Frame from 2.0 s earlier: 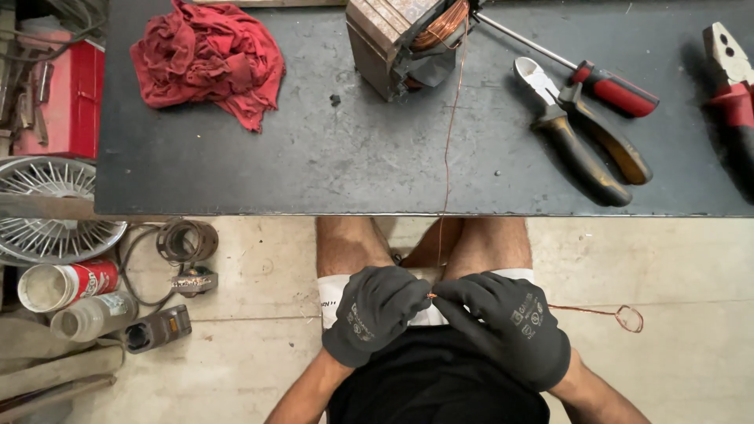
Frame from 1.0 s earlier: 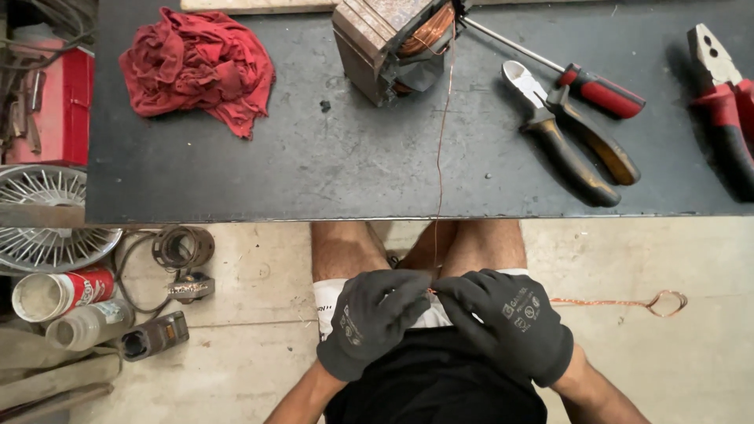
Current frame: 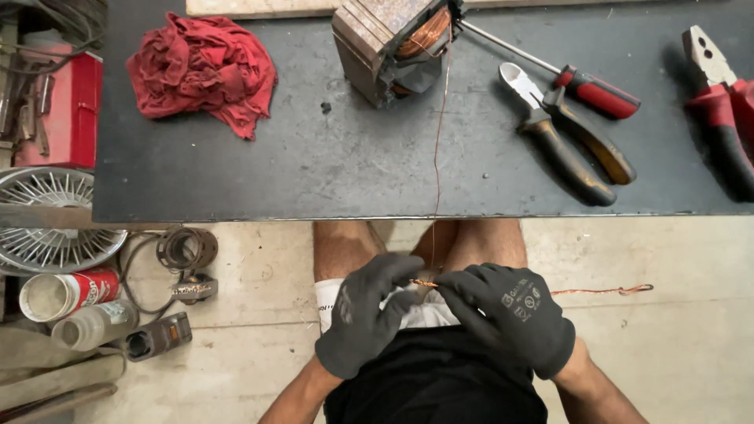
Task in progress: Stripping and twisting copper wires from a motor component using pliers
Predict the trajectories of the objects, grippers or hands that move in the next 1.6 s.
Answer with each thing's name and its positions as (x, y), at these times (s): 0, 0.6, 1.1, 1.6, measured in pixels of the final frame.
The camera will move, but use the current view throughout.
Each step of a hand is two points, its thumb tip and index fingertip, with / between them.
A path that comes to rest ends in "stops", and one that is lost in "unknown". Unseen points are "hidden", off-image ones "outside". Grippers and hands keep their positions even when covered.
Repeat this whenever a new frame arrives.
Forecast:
twisted copper wire: (429, 284) (431, 288) (428, 282) (431, 307)
left hand: (412, 294)/(421, 267) (406, 281)/(422, 278) (419, 278)/(417, 282) (432, 316)/(426, 282)
right hand: (448, 297)/(441, 286) (449, 299)/(442, 290) (445, 292)/(438, 282) (459, 309)/(448, 303)

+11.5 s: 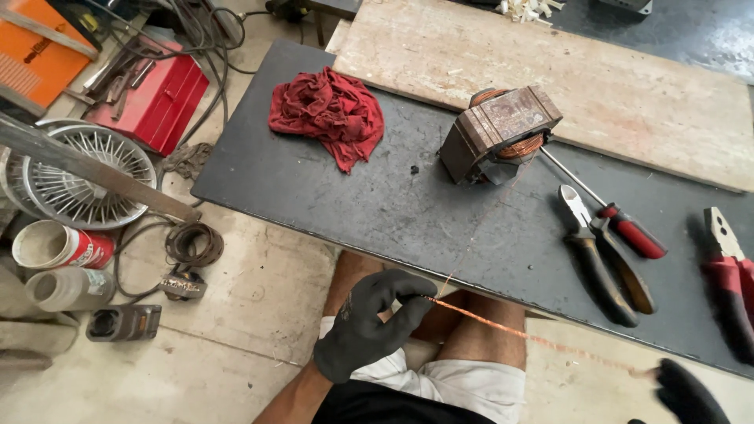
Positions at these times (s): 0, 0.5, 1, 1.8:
twisted copper wire: (445, 304) (473, 328) stops
left hand: (424, 300)/(430, 292) (455, 327)/(466, 319) (463, 328)/(464, 321) (461, 332)/(464, 326)

